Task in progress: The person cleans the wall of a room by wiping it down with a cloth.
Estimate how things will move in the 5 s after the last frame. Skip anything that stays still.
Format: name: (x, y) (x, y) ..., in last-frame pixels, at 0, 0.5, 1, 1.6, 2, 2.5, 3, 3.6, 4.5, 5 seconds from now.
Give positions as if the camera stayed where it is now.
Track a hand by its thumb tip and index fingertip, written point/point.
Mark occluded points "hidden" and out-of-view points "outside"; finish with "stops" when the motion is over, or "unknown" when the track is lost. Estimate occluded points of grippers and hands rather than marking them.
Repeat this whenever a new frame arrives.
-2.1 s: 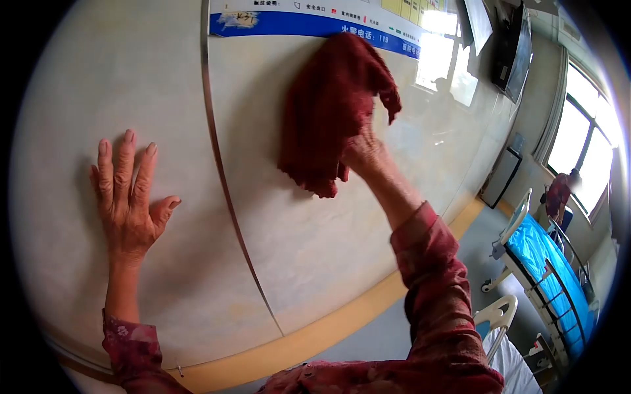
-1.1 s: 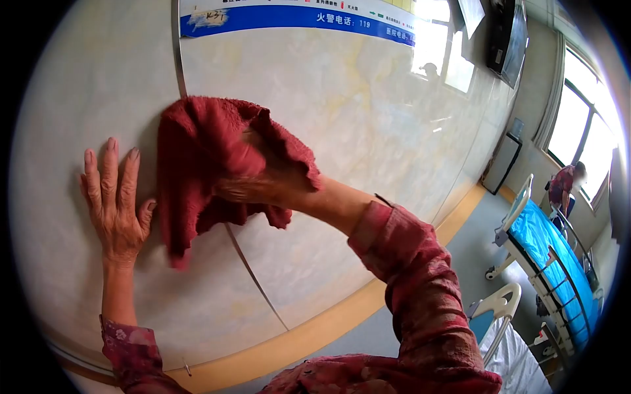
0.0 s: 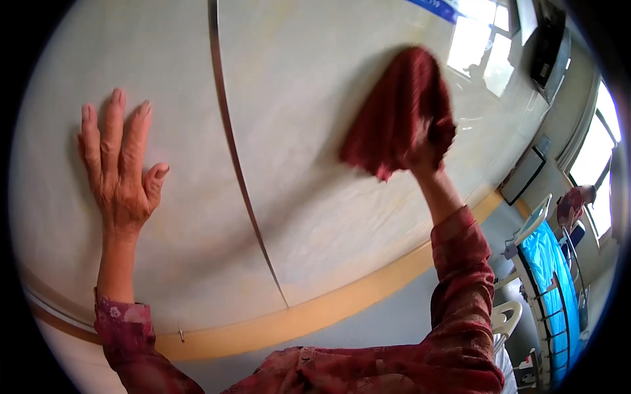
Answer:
dark red cloth: (402, 111) (299, 186) (322, 143) (321, 157) (376, 162) (343, 190) (338, 177) (344, 199) (262, 210) (395, 157)
left hand: (161, 160)/(144, 102) (149, 165)/(130, 105) (156, 165)/(133, 105) (156, 162)/(130, 103) (157, 160)/(136, 104) (164, 167)/(142, 110) unknown
right hand: (385, 111)/(384, 86) (305, 193)/(293, 182) (324, 160)/(325, 152) (319, 177)/(319, 163) (343, 180)/(350, 154) (322, 202)/(326, 174) (322, 193)/(328, 166) (332, 213)/(336, 187) (267, 226)/(265, 221) (364, 148)/(376, 131)

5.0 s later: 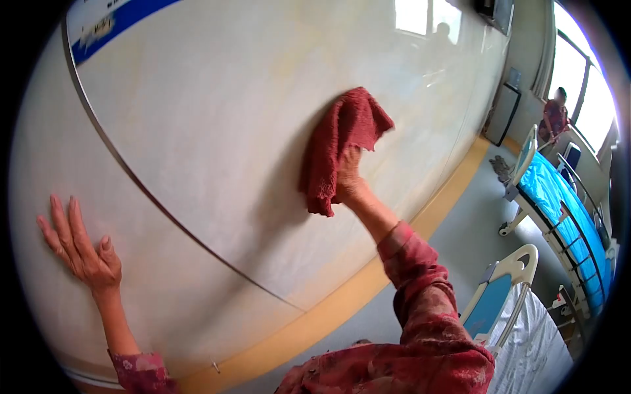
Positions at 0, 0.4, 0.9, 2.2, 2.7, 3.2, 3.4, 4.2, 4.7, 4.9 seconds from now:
dark red cloth: (344, 140) (245, 101) (388, 55) (190, 100) (285, 134) (281, 147) (256, 128) (285, 119) (292, 141) (290, 160)
right hand: (308, 142)/(317, 119) (241, 121)/(249, 104) (366, 45)/(384, 21) (194, 117)/(188, 99) (272, 147)/(251, 114) (274, 155)/(250, 127) (261, 143)/(243, 123) (280, 135)/(261, 95) (295, 159)/(272, 130) (290, 178)/(269, 148)

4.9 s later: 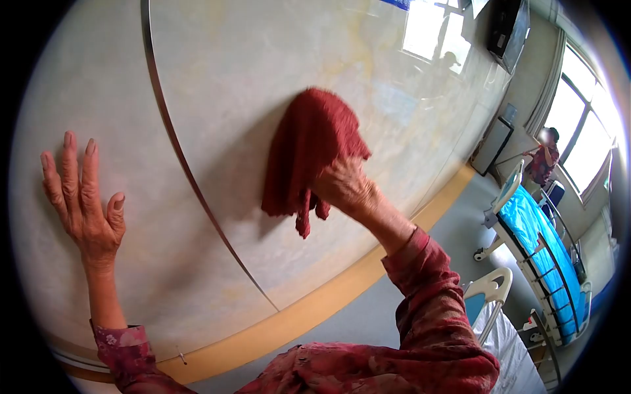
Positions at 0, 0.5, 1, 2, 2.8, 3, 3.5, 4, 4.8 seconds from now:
dark red cloth: (311, 150) (297, 101) (346, 70) (291, 158) (130, 145) (97, 170) (93, 210) (113, 159) (396, 45)
right hand: (307, 166)/(295, 135) (294, 138)/(286, 113) (306, 79)/(310, 52) (280, 162)/(271, 139) (125, 155)/(124, 143) (98, 182)/(100, 172) (101, 214)/(90, 210) (313, 231)/(299, 214) (481, 307)/(495, 293)

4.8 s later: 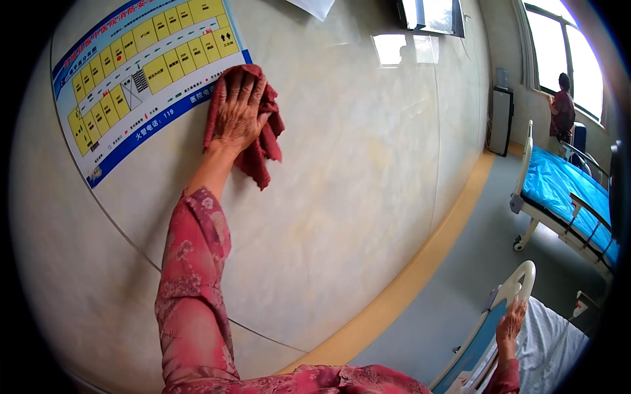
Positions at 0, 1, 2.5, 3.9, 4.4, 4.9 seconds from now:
dark red cloth: (246, 120) (354, 113) (301, 159) (174, 177) (274, 125) (227, 157)
left hand: (273, 106)/(269, 68) (369, 112)/(375, 89) (304, 145)/(317, 123) (174, 167)/(173, 140) (282, 112)/(290, 93) unknown
right hand: (504, 316)/(518, 295) (498, 323)/(508, 307) (496, 320)/(502, 314) (489, 323)/(502, 313) (490, 323)/(503, 311) unknown

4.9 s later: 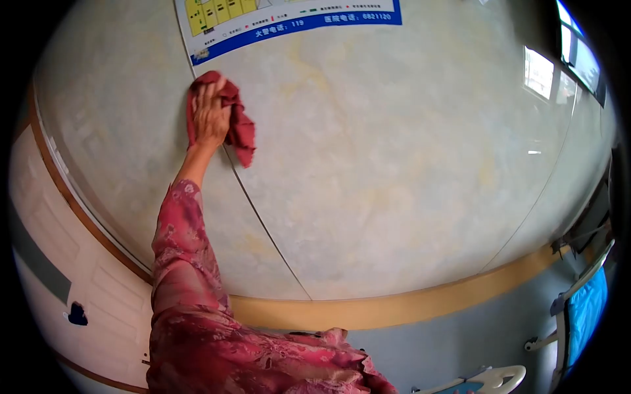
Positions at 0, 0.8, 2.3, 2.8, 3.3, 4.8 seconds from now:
dark red cloth: (345, 88) (245, 115) (316, 108) (286, 167) (280, 177) (261, 179)

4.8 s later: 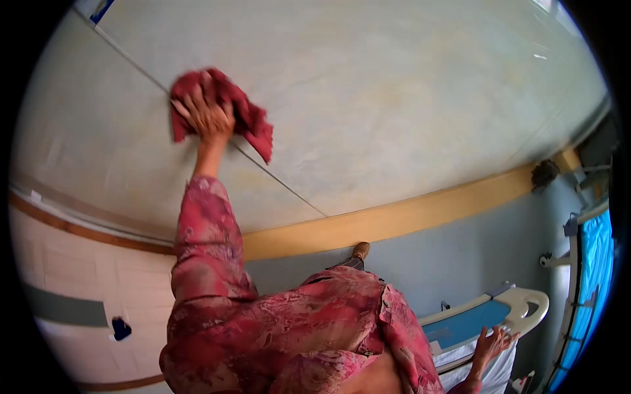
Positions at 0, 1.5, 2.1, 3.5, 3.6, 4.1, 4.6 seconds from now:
dark red cloth: (219, 110) (444, 103) hidden hidden hidden hidden hidden
left hand: (230, 93)/(206, 76) (462, 103)/(478, 99) unknown
right hand: (487, 329)/(494, 328) (483, 340)/(492, 341) (484, 338)/(492, 339) (476, 348)/(482, 346) (473, 348)/(478, 349) (472, 351)/(473, 353) (478, 352)/(485, 347)

